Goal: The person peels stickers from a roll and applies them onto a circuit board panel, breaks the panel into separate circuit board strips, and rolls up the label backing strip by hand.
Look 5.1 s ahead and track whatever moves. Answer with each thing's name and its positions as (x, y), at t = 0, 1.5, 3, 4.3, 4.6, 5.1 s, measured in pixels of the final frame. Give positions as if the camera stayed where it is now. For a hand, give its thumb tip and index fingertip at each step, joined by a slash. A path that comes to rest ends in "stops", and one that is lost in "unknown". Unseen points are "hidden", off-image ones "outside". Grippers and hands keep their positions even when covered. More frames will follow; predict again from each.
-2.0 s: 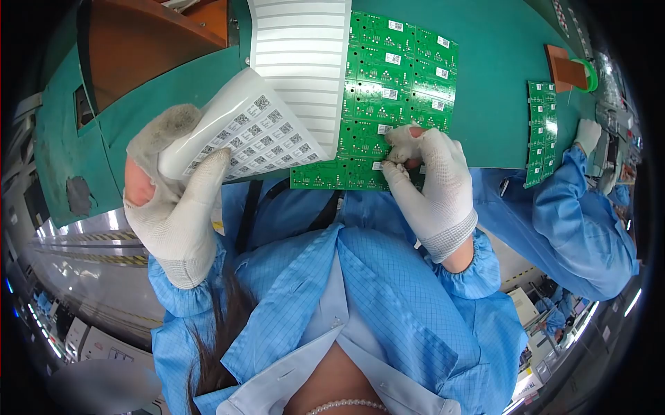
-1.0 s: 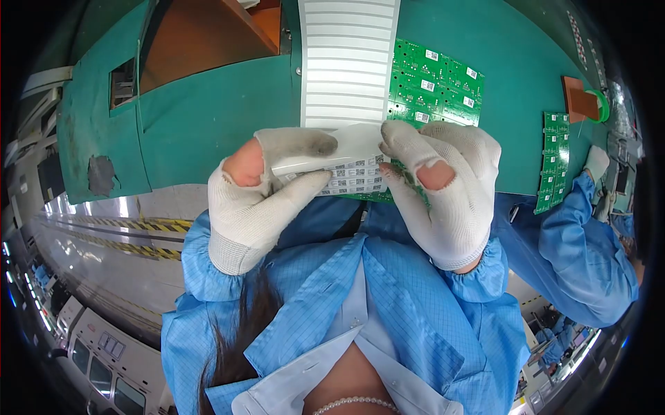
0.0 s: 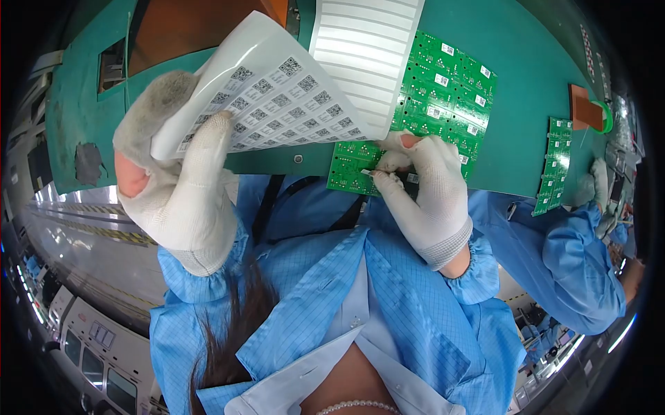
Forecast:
white label backing strip: (332, 83) (325, 90) (311, 15) outside stops
green circuit board strip: (468, 119) (468, 119) (596, 177) (613, 171) (620, 168) (612, 159)
green circuit board strip: (426, 106) (426, 106) (548, 148) (566, 112) (577, 112) (573, 114)
green circuit board strip: (359, 161) (359, 161) (500, 131) (511, 42) (521, 47) (521, 58)
left hand: (215, 132)/(164, 84) (205, 136)/(164, 92) (284, 219)/(288, 173) (557, 82)/(541, 47) (566, 89)/(551, 49) (545, 79)/(528, 35)
right hand: (385, 175)/(394, 167) (374, 168)/(380, 154) (584, 201)/(579, 164) (612, 138)/(613, 127) (612, 139)/(615, 133) (609, 135)/(611, 134)

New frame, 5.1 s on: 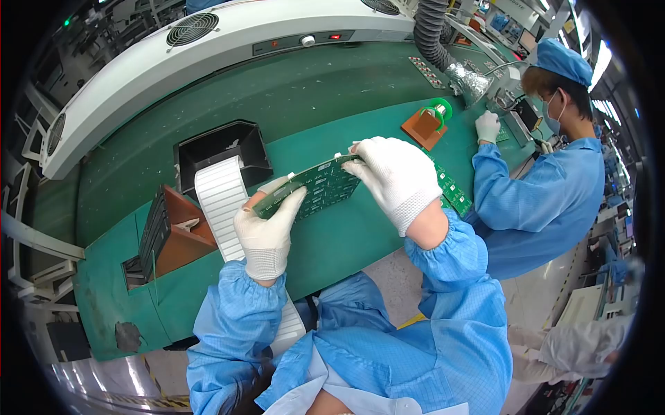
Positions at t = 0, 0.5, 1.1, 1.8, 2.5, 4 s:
green circuit board strip: (345, 178) (343, 175) (363, 89) (334, 74) stops
green circuit board strip: (320, 189) (320, 185) (306, 178) (310, 189) (311, 200) (330, 187)
green circuit board strip: (286, 197) (288, 197) (278, 199) (283, 205) (281, 206) (299, 203)
left hand: (300, 193)/(290, 179) (301, 192)/(291, 177) (287, 183)/(284, 170) (292, 190)/(292, 172) (295, 201)/(289, 163) (313, 196)/(308, 177)
right hand: (347, 166)/(359, 157) (346, 160)/(356, 151) (405, 70)/(398, 79) (305, 168)/(310, 153) (312, 177)/(323, 171) (339, 193)/(357, 189)

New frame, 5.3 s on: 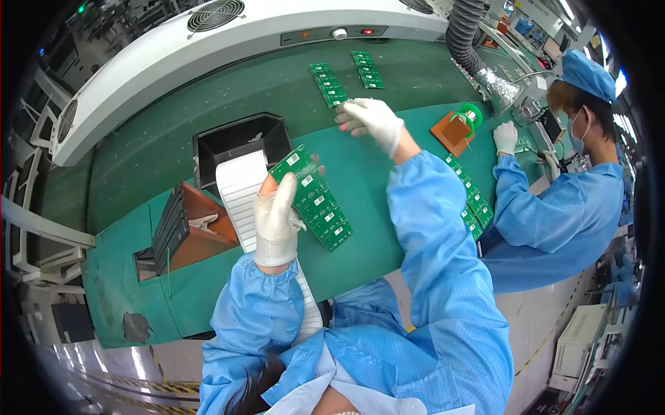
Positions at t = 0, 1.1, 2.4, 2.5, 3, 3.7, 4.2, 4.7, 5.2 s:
green circuit board strip: (313, 199) (343, 193) (344, 93) (314, 86) (294, 96) stops
left hand: (284, 173)/(301, 156) (323, 189)/(333, 184) (315, 180)/(317, 171) (318, 181)/(321, 174) (324, 188)/(329, 182) (329, 189)/(329, 184) (332, 191)/(332, 186) (333, 198)/(335, 192) (311, 183)/(318, 178)
right hand: (343, 103)/(338, 109) (342, 146)/(350, 149) (372, 109)/(383, 99) (340, 95)/(338, 92) (319, 166)/(317, 159) (404, 192)/(424, 173) (447, 214)/(464, 200) (381, 208)/(393, 182) (306, 173)/(298, 167)

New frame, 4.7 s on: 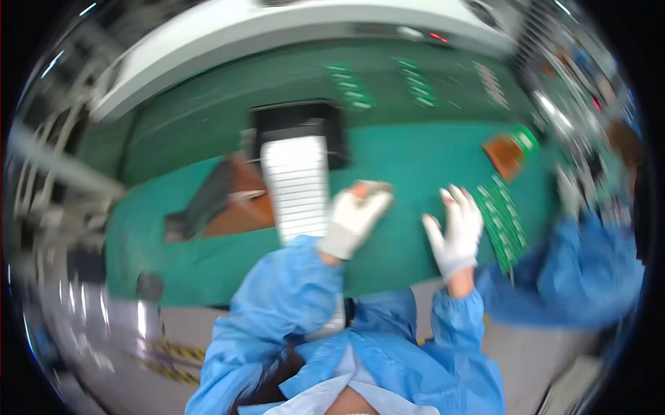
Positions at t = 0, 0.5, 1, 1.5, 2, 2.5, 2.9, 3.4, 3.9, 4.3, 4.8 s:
left hand: (385, 198)/(387, 192) (366, 178)/(373, 175) (364, 195)/(366, 188) (352, 184)/(355, 176) (348, 186)/(352, 177) (348, 189)/(353, 180) (350, 191)/(355, 184) (354, 191)/(358, 186) (355, 192)/(363, 189) (355, 192)/(363, 185) (358, 187)/(367, 184)
right hand: (429, 218)/(446, 194) (364, 168)/(357, 160) (351, 171)/(345, 169) (346, 178)/(349, 176) (344, 178)/(350, 181) (343, 180)/(351, 185) (344, 183)/(352, 187) (346, 186)/(350, 187) (349, 178)/(351, 156) (341, 176)/(341, 146) (342, 168)/(341, 162)

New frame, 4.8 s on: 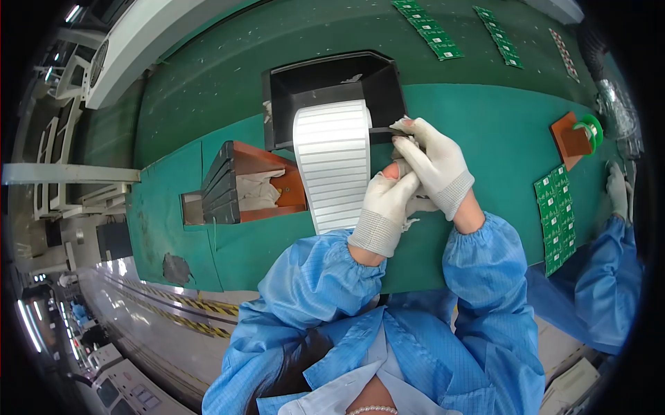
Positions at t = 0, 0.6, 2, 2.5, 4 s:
left hand: (417, 168)/(428, 162) (413, 176)/(418, 163) (408, 174)/(412, 161) stops

